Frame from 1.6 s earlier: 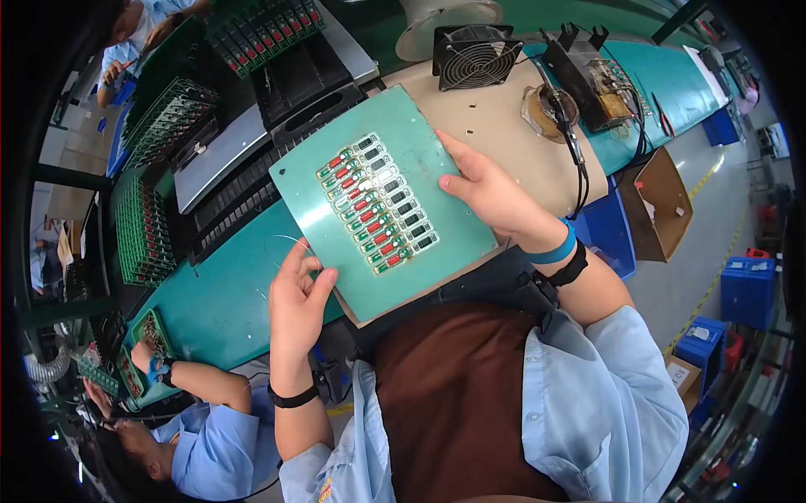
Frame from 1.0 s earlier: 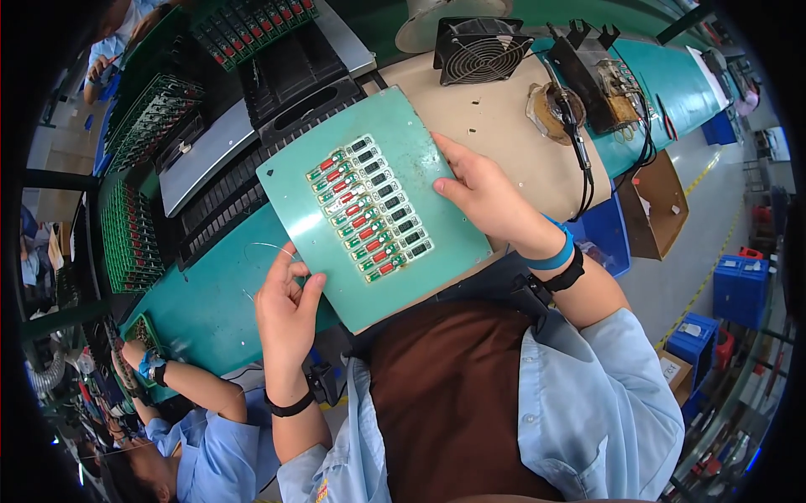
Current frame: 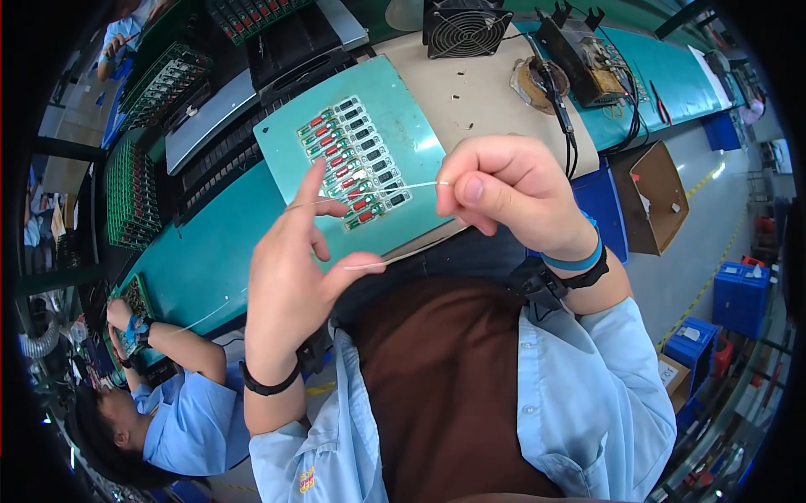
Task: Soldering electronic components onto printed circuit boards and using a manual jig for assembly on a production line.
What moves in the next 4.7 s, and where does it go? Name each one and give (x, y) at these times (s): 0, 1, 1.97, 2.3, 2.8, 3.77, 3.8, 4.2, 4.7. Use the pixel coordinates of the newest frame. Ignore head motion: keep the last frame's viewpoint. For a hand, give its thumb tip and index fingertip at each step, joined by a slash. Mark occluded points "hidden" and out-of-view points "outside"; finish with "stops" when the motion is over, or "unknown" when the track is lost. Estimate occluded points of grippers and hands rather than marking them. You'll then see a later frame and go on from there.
thin silver solder wire: (340, 199) (308, 306) (204, 241) (229, 223) (224, 222) (204, 153) (205, 152) (214, 145) (208, 153)
black-handled soldering iron: (552, 92) (552, 92) (552, 92) (552, 92) (590, 108) (391, 126) (386, 124) (360, 129) (357, 127)
left hand: (380, 258)/(330, 181) (353, 263)/(340, 256) (201, 241)/(197, 235) (226, 222)/(222, 215) (222, 220)/(219, 212) (201, 156)/(199, 145) (200, 154)/(198, 143) (208, 147)/(207, 135) (201, 154)/(199, 140)
right hand: (460, 177)/(455, 208) (410, 249)/(412, 249) (477, 151)/(458, 159) (588, 129)/(557, 105) (612, 151)/(604, 114) (408, 193)/(422, 140) (403, 193)/(416, 140) (376, 195)/(384, 146) (374, 198)/(381, 148)

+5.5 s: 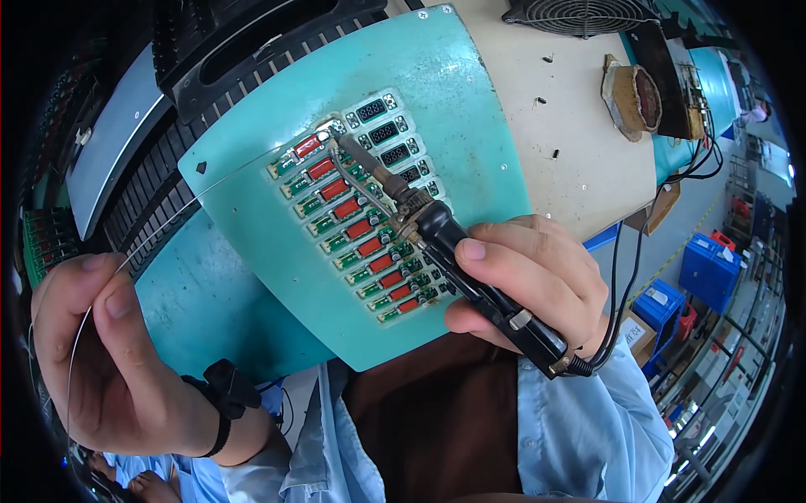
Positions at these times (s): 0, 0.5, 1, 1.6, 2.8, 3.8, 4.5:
thin silver solder wire: (118, 268) (126, 256) (128, 271) (132, 288) (146, 303) (172, 293) (165, 312)
black-handled soldering iron: (446, 240) (445, 239) (464, 249) (458, 262) (474, 276) (462, 278) (476, 290)
left hand: (102, 282)/(88, 258) (111, 265)/(98, 239) unknown
right hand: (444, 329)/(465, 248) (444, 333)/(463, 249) (464, 353)/(493, 265) (459, 350)/(477, 275) (471, 361)/(502, 291) (462, 358)/(483, 290) (472, 370)/(499, 301)

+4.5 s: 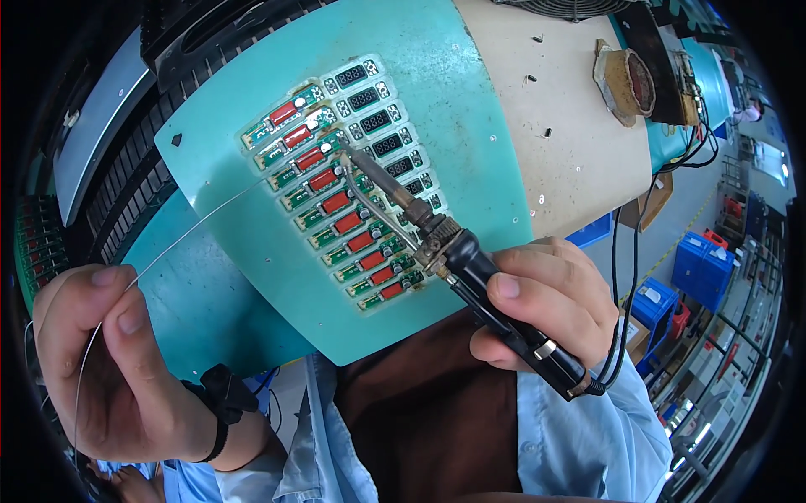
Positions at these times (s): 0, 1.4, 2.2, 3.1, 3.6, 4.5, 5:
thin silver solder wire: (128, 287) (145, 295) hidden (170, 306) (171, 309) (177, 276) (162, 298)
black-handled soldering iron: (466, 262) (477, 278) (467, 291) (483, 296) (478, 299) (467, 287) (488, 293)
left hand: (116, 292)/(100, 266) (131, 301)/(116, 276) unknown
right hand: (463, 361)/(492, 278) (475, 365)/(506, 299) (466, 358)/(488, 304) (482, 376)/(510, 316) (478, 377)/(506, 317) (469, 350)/(485, 303) (479, 378)/(517, 313)

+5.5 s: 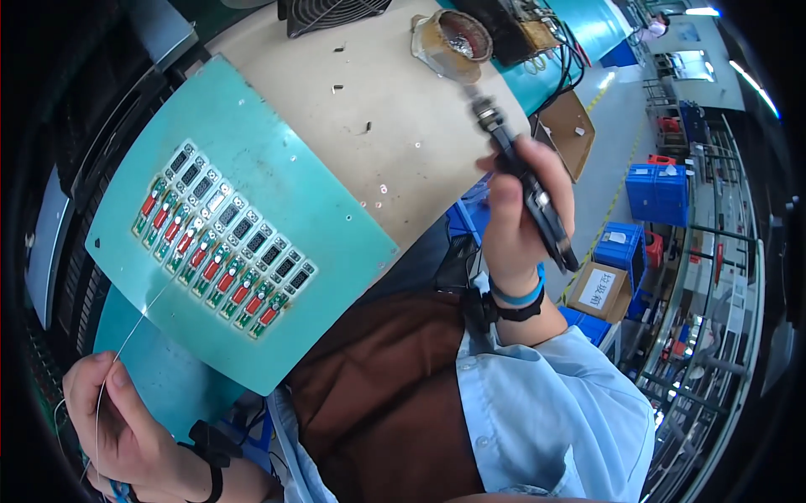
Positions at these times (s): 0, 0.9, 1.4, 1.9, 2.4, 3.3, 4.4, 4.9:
thin silver solder wire: (113, 361) (112, 342) (115, 336) (118, 329) (113, 340) (131, 344) (141, 348) (151, 346)
black-handled soldering iron: (516, 170) (317, 296) (306, 294) (305, 299) (319, 299) (323, 308) (342, 318) (336, 317)
left hand: (107, 370)/(99, 353) (108, 347)/(94, 329) (109, 340)/(97, 323) (112, 333)/(101, 318) (107, 347)/(96, 331) (122, 349)/(112, 331) (132, 351)/(123, 338) (142, 351)/(133, 336)
right hand: (491, 178)/(515, 138) (352, 366)/(331, 309) (340, 362)/(316, 309) (339, 363)/(312, 313) (347, 363)/(327, 323) (352, 359)/(328, 325) (368, 369)/(351, 336) (364, 363)/(346, 332)

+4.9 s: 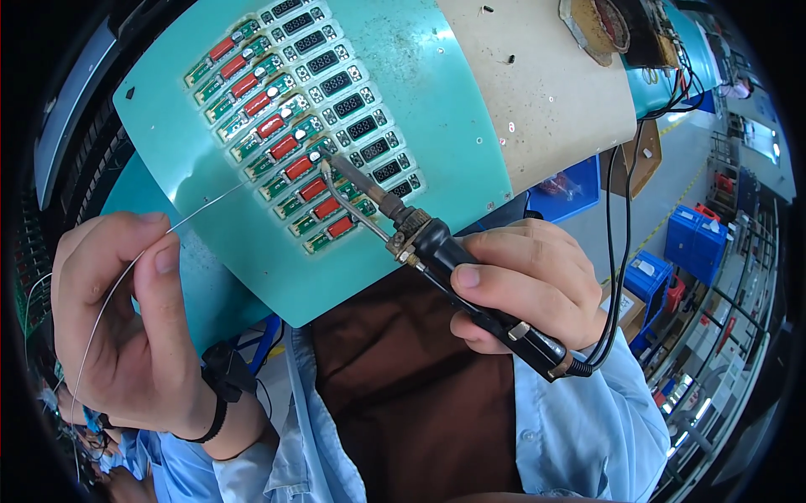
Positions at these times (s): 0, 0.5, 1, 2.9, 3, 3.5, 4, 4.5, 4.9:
thin silver solder wire: (164, 234) (168, 231) (166, 236) (192, 232) (193, 232) (193, 235) (212, 251) (223, 244) (228, 252)
black-handled soldering iron: (438, 250) (439, 250) (451, 254) (450, 268) (450, 268) (461, 272) (460, 280) (458, 280) (474, 285)
left hand: (148, 239)/(141, 215) (154, 235)/(146, 211) (155, 242)/(144, 220) (187, 231)/(177, 218) (187, 231)/(177, 217) (185, 234)/(177, 220) (204, 250)/(196, 240) (212, 244)/(207, 232) unknown
right hand: (449, 314)/(456, 271) (448, 329)/(460, 274) (454, 325)/(466, 282) (452, 330)/(464, 287) (451, 331)/(463, 287) (459, 331)/(473, 293) (467, 332)/(477, 303) (461, 339)/(474, 300) (469, 341)/(486, 309)

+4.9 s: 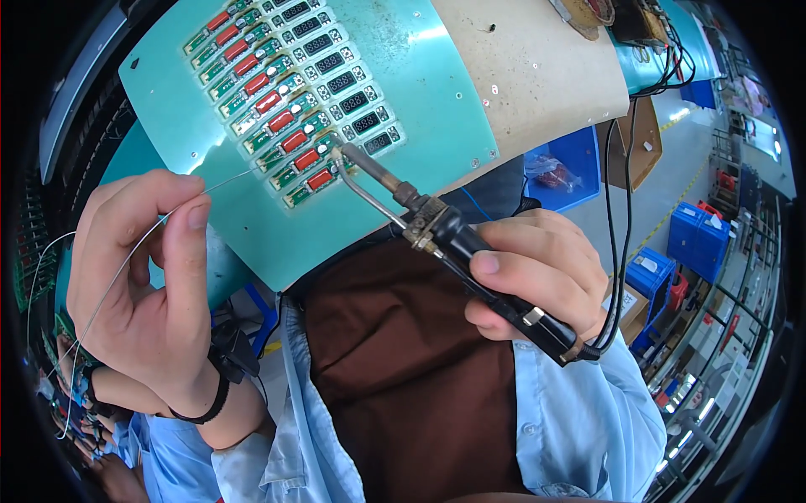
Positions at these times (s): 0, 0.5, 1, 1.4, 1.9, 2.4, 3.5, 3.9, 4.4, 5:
thin silver solder wire: (207, 198) (212, 206) (215, 204) (221, 204) (227, 198) (156, 224) (75, 267) hidden hidden hidden
black-handled soldering iron: (456, 236) (457, 252) (454, 252) (451, 252) (451, 251) (504, 224) (644, 105) (616, 44) (597, 34) (597, 34)

